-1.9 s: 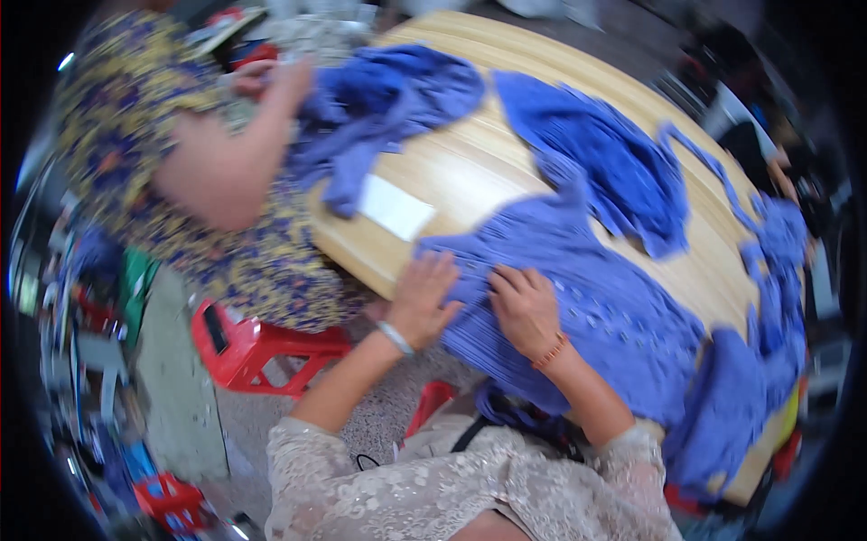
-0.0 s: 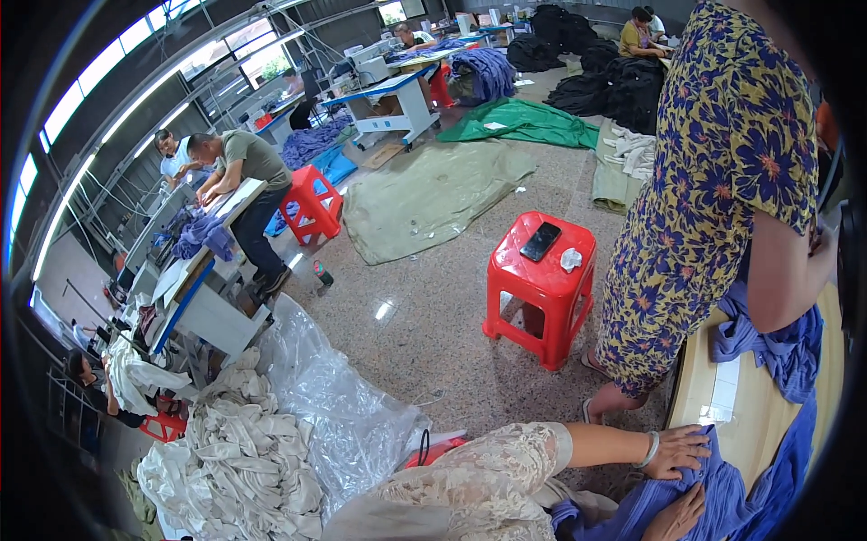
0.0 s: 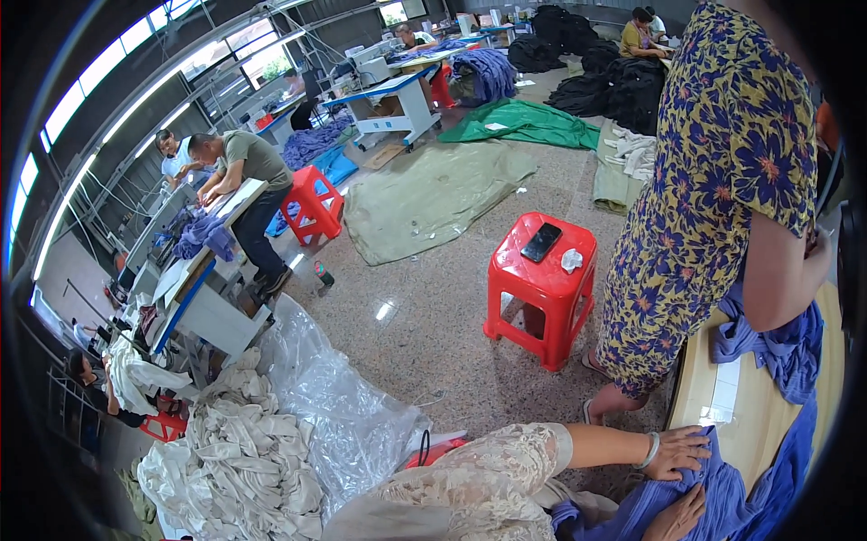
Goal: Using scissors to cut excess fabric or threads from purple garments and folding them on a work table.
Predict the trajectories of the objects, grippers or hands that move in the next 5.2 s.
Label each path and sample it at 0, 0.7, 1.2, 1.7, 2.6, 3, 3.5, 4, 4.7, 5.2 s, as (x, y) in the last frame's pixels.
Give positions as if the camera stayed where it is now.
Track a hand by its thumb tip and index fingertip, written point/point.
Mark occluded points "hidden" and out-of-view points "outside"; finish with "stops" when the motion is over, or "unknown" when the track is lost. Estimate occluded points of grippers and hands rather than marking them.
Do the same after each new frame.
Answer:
left hand: (674, 484)/(694, 470) (677, 485)/(697, 471) (678, 492)/(698, 478) (669, 463)/(690, 454) (684, 508)/(693, 511) (683, 503)/(685, 504) (683, 505)/(685, 504) (678, 507)/(677, 506) (683, 507)/(682, 505) (678, 523)/(678, 524)
right hand: (685, 498)/(700, 480) (687, 502)/(701, 486) (686, 510)/(697, 493) (641, 540)/(656, 530) (667, 520)/(676, 522) (666, 520)/(672, 523) (668, 521)/(667, 525) (673, 520)/(672, 525) (667, 531)/(667, 534) (663, 539)/(663, 540)

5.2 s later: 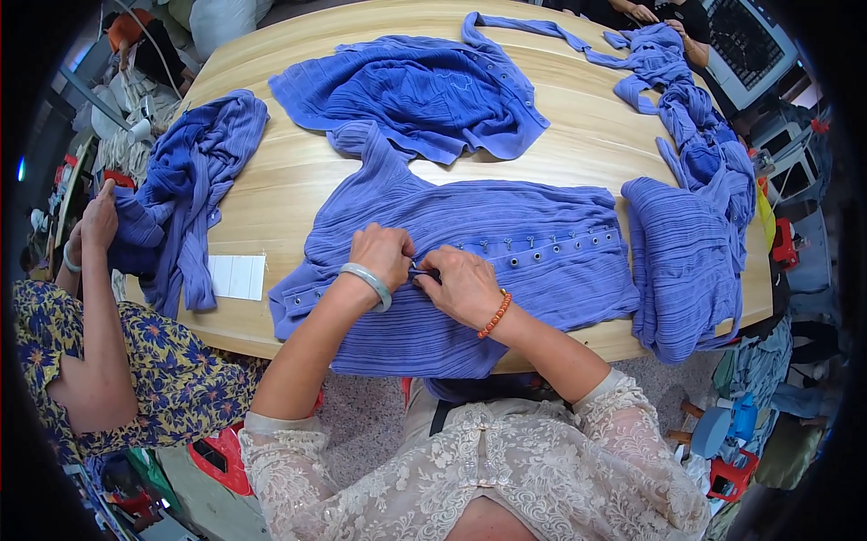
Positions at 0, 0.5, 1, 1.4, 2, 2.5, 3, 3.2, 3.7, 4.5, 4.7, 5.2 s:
purple ribbed cardigan with hook fasteners: (461, 257) (459, 260) (464, 259) (467, 256) (462, 258) (470, 262) (473, 260) (472, 260) (471, 259) (479, 256) (480, 254) (486, 254)
left hand: (402, 256)/(405, 253) (407, 265)/(404, 264) (408, 249)/(404, 244) (423, 259)/(421, 252) (420, 256)/(418, 254) (445, 253)/(446, 242) (442, 254)/(440, 245) (444, 255)/(440, 250) (447, 257)/(446, 255) (465, 249)/(462, 244) (466, 251)/(464, 249) (480, 250)/(473, 244)
right hand: (421, 279)/(427, 269) (421, 271)/(428, 267) (447, 282)/(450, 275) (440, 272)/(446, 265) (453, 278)/(459, 272) (465, 273)/(471, 268) (462, 270)/(469, 263) (462, 272)/(468, 265) (462, 267)/(475, 263) (481, 260)/(489, 255) (479, 260)/(490, 256) (509, 273)/(513, 266)

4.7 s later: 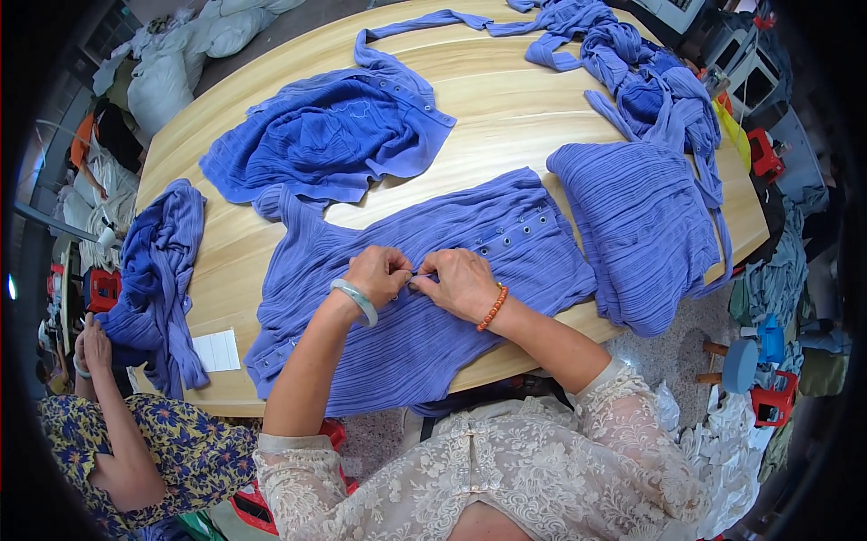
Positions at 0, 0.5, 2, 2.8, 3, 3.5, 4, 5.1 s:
left hand: (403, 277)/(403, 274) (415, 272)/(409, 267) (429, 265)/(425, 267) (426, 263)/(425, 262) (424, 260)/(424, 262) (446, 258)/(443, 249) (446, 260)/(445, 256) (443, 269)/(443, 244)
right hand: (415, 283)/(427, 274) (446, 289)/(450, 280) (448, 267)/(453, 262) (443, 268)/(445, 263) (450, 276)/(455, 271) (469, 274)/(475, 266) (462, 265)/(469, 259) (512, 256)/(516, 246)

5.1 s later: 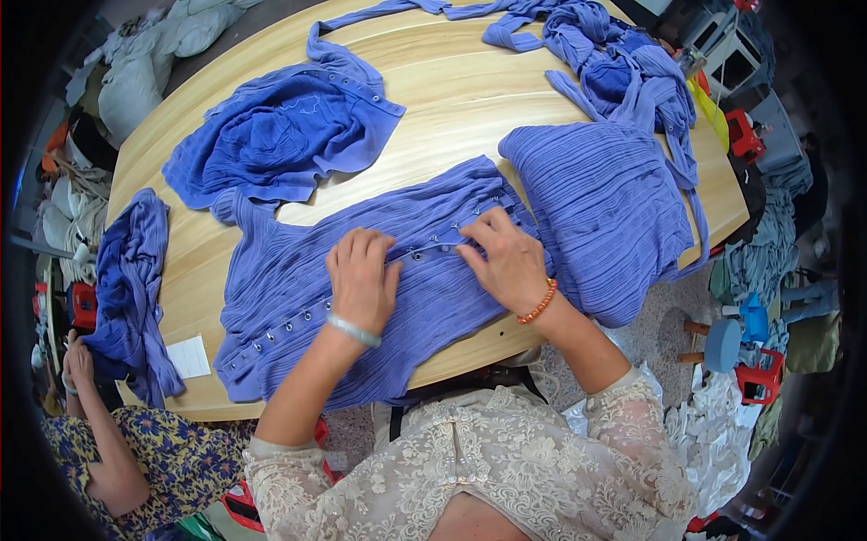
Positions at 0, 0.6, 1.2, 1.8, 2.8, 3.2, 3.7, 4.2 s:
purple ribbed cardigan with hook fasteners: (379, 277) (342, 293) (317, 304) (332, 295) (337, 292) stops
left hand: (395, 266)/(393, 240) (406, 351)/(378, 300) (366, 370)/(336, 320) (379, 269)/(378, 249) (383, 263)/(382, 262) (407, 254)/(405, 244) (402, 251)/(402, 250) (431, 248)/(423, 235)
right hand: (465, 248)/(469, 238) (378, 235)/(370, 199) (377, 253)/(374, 233) (403, 280)/(405, 271) (403, 272)/(415, 263) (425, 270)/(429, 262) (420, 257)/(430, 250) (450, 265)/(456, 256)

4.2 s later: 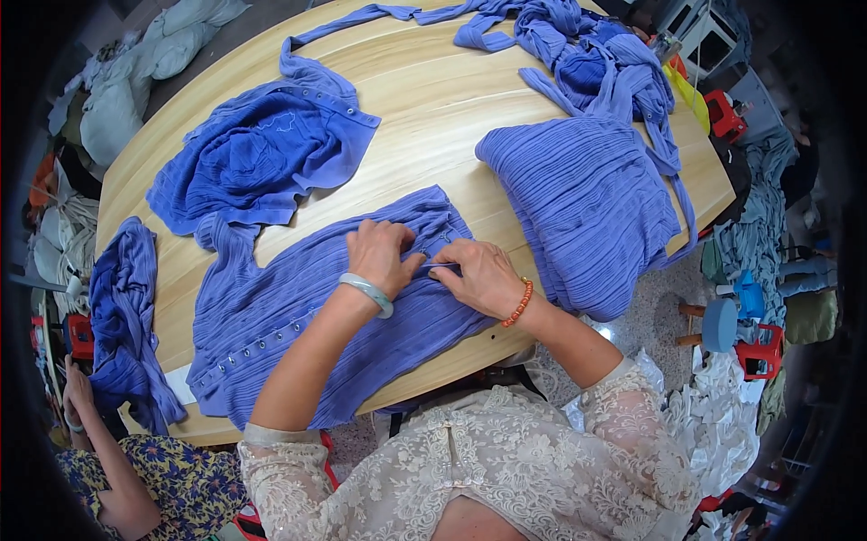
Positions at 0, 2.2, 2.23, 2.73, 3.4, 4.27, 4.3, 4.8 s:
left hand: (417, 257)/(408, 244) (432, 235)/(426, 224) (432, 234)/(425, 225) (435, 239)/(427, 239) (461, 288)/(457, 239) (496, 299)/(476, 239) (495, 299)/(475, 239) (503, 299)/(484, 243)
right hand: (437, 272)/(442, 263) (455, 246)/(460, 243) (454, 245)/(460, 243) (453, 244)/(464, 249) (458, 214)/(460, 210) (448, 204)/(460, 197) (446, 206)/(458, 198) (442, 179)/(445, 179)

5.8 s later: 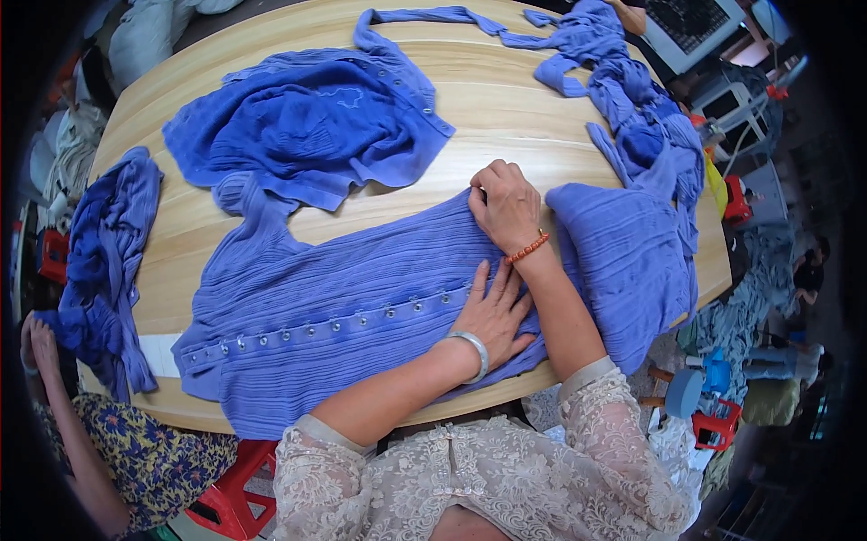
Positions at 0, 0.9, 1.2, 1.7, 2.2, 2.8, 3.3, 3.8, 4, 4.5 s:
purple ribbed cardigan with hook fasteners: (373, 311) (360, 308) (370, 302) (370, 304) (367, 289) (377, 325) (366, 297) (370, 293) (376, 300) (379, 291)
left hand: (533, 336)/(533, 284) (344, 335)/(323, 287) (270, 368)/(236, 332) (295, 432)/(280, 425) (292, 415)/(284, 409) (264, 436)/(275, 421) (227, 342)/(248, 333) (477, 389)/(469, 345) (507, 392)/(510, 375) (389, 403)/(400, 400)
right hand: (479, 186)/(481, 187) (495, 284)/(490, 252) (483, 283)/(480, 249) (454, 432)/(455, 422) (429, 425)/(416, 397) (462, 447)/(455, 443) (539, 261)/(527, 276) (506, 269)/(496, 271) (511, 265)/(502, 267) (494, 262)/(483, 258)

